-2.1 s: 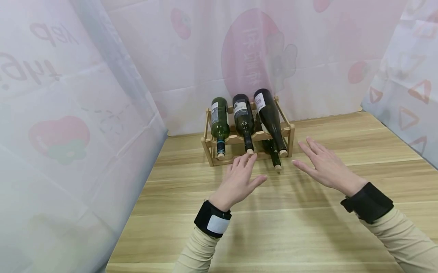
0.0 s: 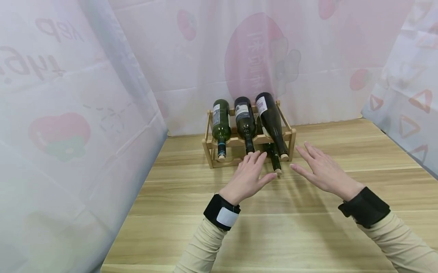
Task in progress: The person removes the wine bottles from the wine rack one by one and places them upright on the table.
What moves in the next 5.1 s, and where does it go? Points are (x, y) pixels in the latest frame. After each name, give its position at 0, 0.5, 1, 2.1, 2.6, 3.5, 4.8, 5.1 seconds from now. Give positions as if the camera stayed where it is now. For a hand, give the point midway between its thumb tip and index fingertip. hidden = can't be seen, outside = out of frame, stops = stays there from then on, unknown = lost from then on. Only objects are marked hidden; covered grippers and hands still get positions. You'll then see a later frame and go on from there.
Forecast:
left hand: (265, 163) (267, 163) (268, 162) (270, 161) (270, 161) (274, 158) (280, 149) (280, 147)

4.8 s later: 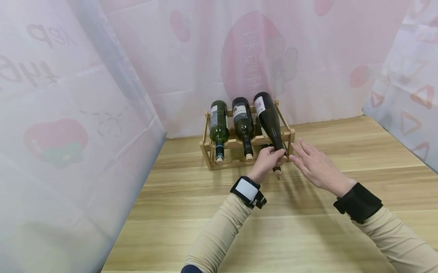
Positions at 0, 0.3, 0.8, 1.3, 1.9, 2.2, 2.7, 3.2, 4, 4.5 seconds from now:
dark tapered wine bottle with white label: (270, 122) (271, 121) (270, 121) (270, 122) (269, 122) (267, 122) (270, 121) (277, 125) (281, 130) (285, 133)
left hand: (278, 151) (278, 148) (277, 145) (276, 144) (275, 146) (274, 147) (277, 149) (286, 155) (293, 163) (302, 168)
right hand: (287, 151) (289, 151) (289, 152) (290, 153) (289, 154) (284, 153) (279, 144) (278, 133) (278, 130) (283, 133)

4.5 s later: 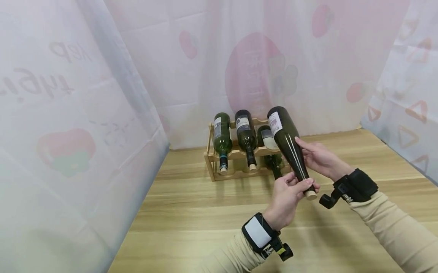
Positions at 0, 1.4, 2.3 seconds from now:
dark tapered wine bottle with white label: (288, 143) (303, 144) (308, 144)
left hand: (305, 176) (325, 177) (332, 178)
right hand: (285, 143) (302, 144) (307, 145)

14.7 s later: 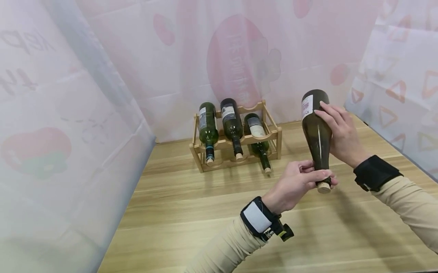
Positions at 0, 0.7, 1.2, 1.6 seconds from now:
left hand: (326, 171) (311, 147) (300, 124) (298, 98)
right hand: (313, 121) (308, 126) (308, 132) (303, 137)

